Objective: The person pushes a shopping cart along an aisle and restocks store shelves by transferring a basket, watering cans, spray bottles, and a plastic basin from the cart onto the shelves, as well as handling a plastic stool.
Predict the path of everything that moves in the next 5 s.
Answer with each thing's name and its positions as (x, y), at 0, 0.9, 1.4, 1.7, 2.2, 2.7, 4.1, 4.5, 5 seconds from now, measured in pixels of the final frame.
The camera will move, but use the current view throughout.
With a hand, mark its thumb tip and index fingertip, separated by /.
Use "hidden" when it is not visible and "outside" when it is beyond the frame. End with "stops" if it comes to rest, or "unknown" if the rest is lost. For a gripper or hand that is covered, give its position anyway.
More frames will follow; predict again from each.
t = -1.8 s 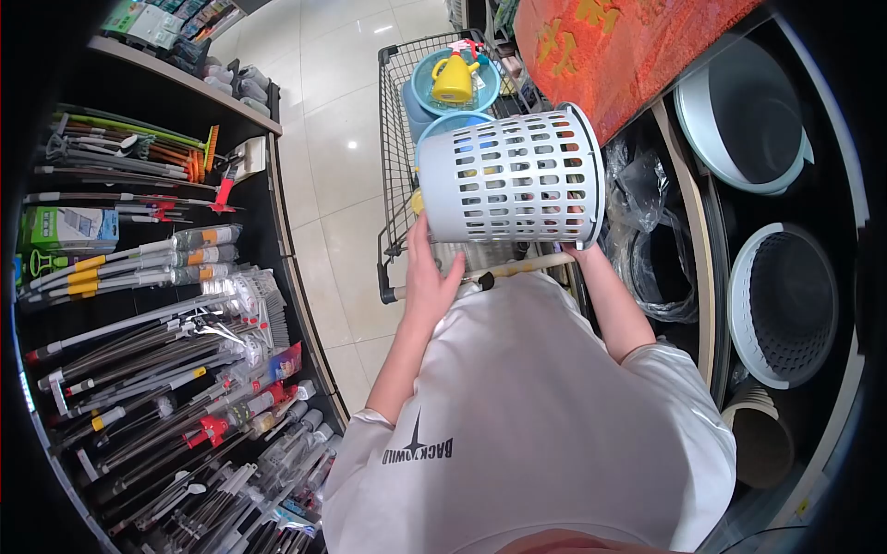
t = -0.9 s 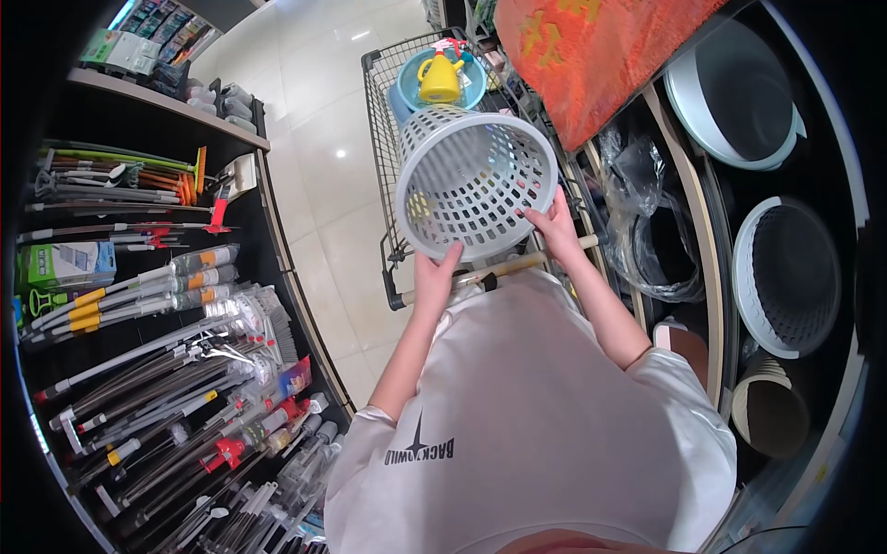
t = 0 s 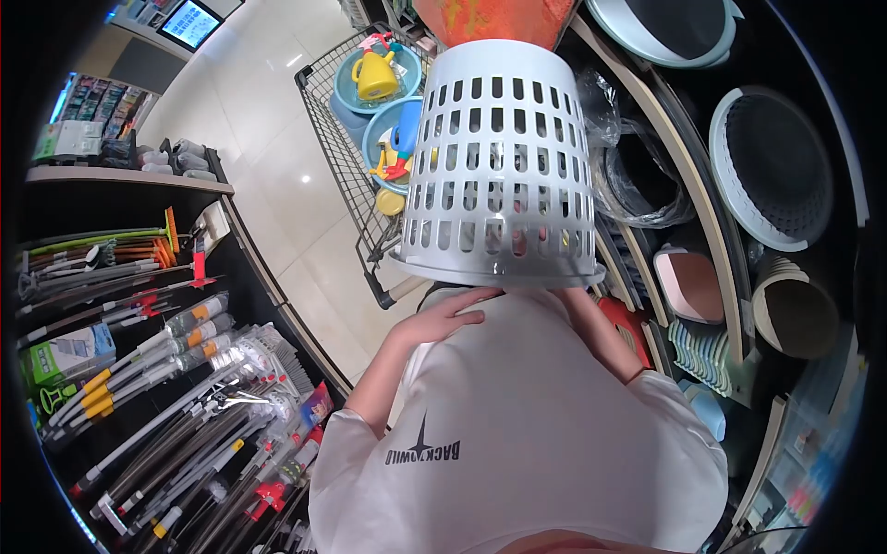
white perforated plastic basket: (499, 169) (711, 217) (764, 193) (767, 181) (762, 170) stops
wire shopping cart: (388, 150) (388, 150) (388, 150) (388, 150) (388, 150) (431, 150) (441, 183) (473, 216) (489, 248)
left hand: (484, 322)/(493, 292) (607, 379)/(615, 364) (574, 334)/(577, 328) (556, 318)/(558, 314) (515, 274)/(520, 276) (467, 265)/(458, 243) (453, 308)/(440, 306) (476, 343)/(465, 341) (493, 365)/(482, 361)
right hand: (523, 247)/(522, 225) (661, 264)/(663, 244) (715, 237)/(718, 213) (726, 222)/(724, 202) (730, 200)/(709, 183) (685, 178)/(671, 166) (533, 257)/(535, 247) (558, 296)/(559, 287) (569, 316)/(570, 305)

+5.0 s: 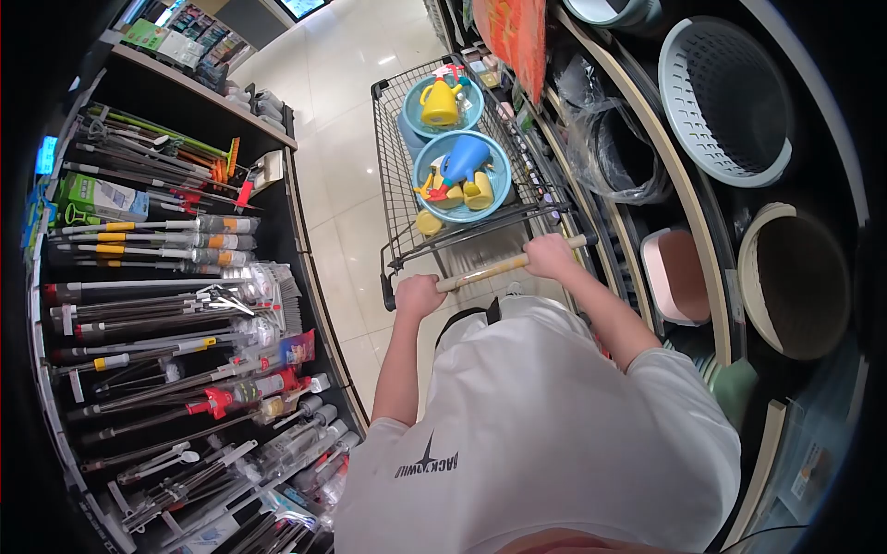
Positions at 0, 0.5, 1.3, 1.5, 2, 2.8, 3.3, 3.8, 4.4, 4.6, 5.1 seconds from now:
wire shopping cart: (462, 177) (457, 201) (455, 244) (457, 256) (462, 281) (486, 318) (496, 322) (488, 310) (491, 308) stops
left hand: (443, 293)/(435, 289) (441, 322)/(434, 318) (439, 369)/(431, 364) (437, 381)/(431, 376) (443, 409)/(436, 404) (468, 446)/(461, 443) (475, 449)/(467, 447) (471, 438)/(464, 436) (472, 438)/(466, 433) (486, 440)/(477, 433) (505, 442)/(494, 435)
right hand: (530, 267)/(535, 259) (530, 295)/(533, 286) (526, 347)/(531, 338) (524, 362)/(530, 352) (526, 393)/(532, 382) (550, 429)/(554, 421) (557, 433)/(562, 425) (554, 420)/(558, 413) stops

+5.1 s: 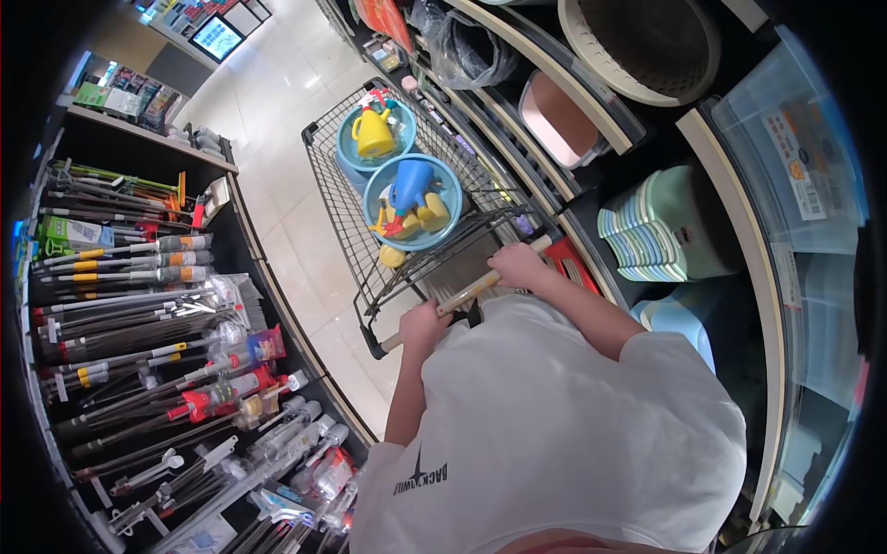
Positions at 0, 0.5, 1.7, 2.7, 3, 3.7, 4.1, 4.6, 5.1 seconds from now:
wire shopping cart: (412, 204) (412, 205) (411, 208) (411, 208) (409, 207) (408, 208) (408, 207) (405, 212) (396, 225)
left hand: (451, 316)/(437, 313) (450, 317)/(437, 314) (449, 319)/(437, 315) (449, 319)/(436, 316) (449, 318)/(436, 316) (449, 318)/(435, 316) (448, 319)/(435, 316) (443, 323)/(433, 321) (432, 334)/(421, 331)
right hand: (501, 282)/(501, 270) (614, 110)/(607, 106) (668, 87)/(675, 93) (669, 85)/(675, 90) (676, 88)/(683, 95) (677, 92)/(679, 97) (649, 140)/(652, 137) (495, 295)/(488, 276) (490, 301)/(492, 295)

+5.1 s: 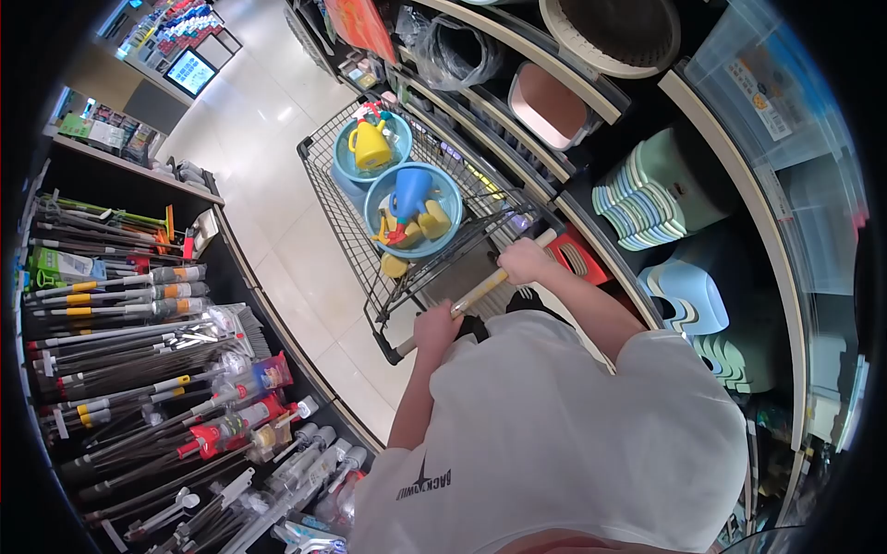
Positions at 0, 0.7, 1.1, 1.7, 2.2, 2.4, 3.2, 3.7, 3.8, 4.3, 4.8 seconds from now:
wire shopping cart: (413, 212) (462, 254) (506, 286) (561, 343) (594, 401) (601, 413) (621, 415) stops
light blue plastic stool: (690, 295) (690, 295) (690, 295) (690, 295) (690, 295) (690, 295) (687, 292) (682, 282) stops
left hand: (460, 315)/(449, 314) (473, 347)/(462, 345) (505, 369)/(495, 367) (552, 406)/(543, 403) (567, 439)/(558, 437) (575, 453)/(567, 449) (605, 461)/(595, 457) stops
right hand: (512, 275)/(512, 269) (529, 313)/(528, 305) (557, 333)/(555, 324) (599, 371)/(599, 364) (615, 413)/(617, 405) (620, 422)/(621, 417) (733, 319)/(721, 318) (730, 301)/(716, 298) (732, 300)/(719, 297) (735, 289)/(722, 284) (738, 303)/(728, 295)

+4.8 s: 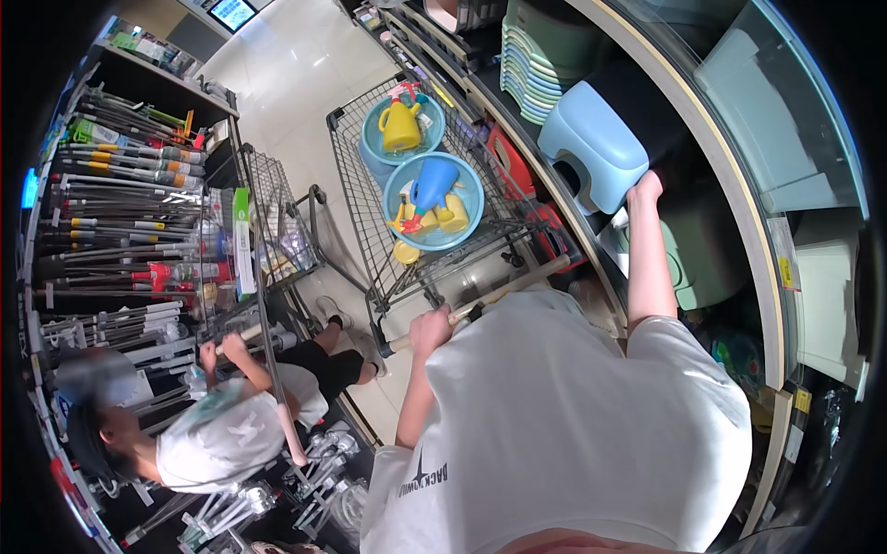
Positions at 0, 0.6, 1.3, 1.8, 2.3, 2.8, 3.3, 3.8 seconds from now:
wire shopping cart: (431, 204) (428, 209) (333, 193) stops
light blue plastic stool: (595, 145) (552, 156) (451, 220) (431, 224) (435, 220) (445, 226) (461, 246) (462, 257)
left hand: (455, 316)/(445, 317) (451, 320)/(447, 315) (428, 307)/(393, 268) (440, 335)/(384, 295) (461, 334)/(393, 298) (462, 335)/(393, 293) (441, 320)/(385, 288) (396, 312)/(352, 288)
right hand: (655, 158)/(643, 154) (618, 175)/(598, 164) (537, 195)/(520, 215) (524, 199)/(520, 226) (538, 194)/(515, 213) (542, 195)/(517, 195) (545, 199)/(517, 184) (527, 195)/(495, 214)

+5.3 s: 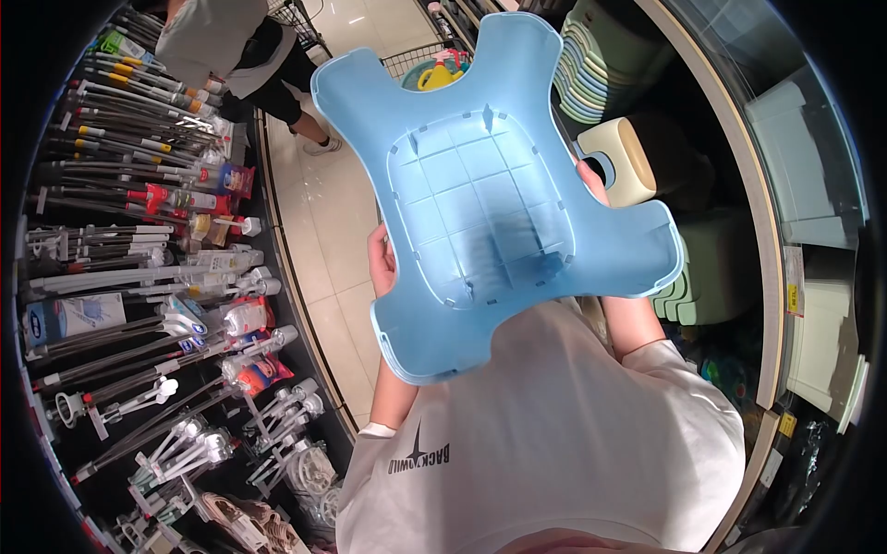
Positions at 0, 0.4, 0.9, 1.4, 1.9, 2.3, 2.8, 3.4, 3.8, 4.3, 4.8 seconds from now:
wire shopping cart: (416, 72) (416, 72) (416, 72) (416, 72) (416, 72) (416, 72) (416, 72) (416, 72) (416, 72) (486, 158) (491, 150)
light blue plastic stool: (485, 201) (478, 217) (484, 239) (458, 212) (447, 153) (481, 154) (484, 162) (496, 175) (588, 143) (639, 156) (641, 155)
left hand: (401, 235)/(399, 215) (388, 228)/(348, 214) (405, 252)/(366, 237) (363, 245)/(361, 218) (446, 271)/(410, 235) (480, 293)/(390, 226) (483, 299)/(401, 229) (480, 306)/(403, 223) (485, 278)/(472, 229) (480, 287)/(473, 273) (476, 283)/(473, 271)
right hand: (574, 163)/(546, 144) (573, 161)/(538, 136) (581, 201)/(540, 158) unknown

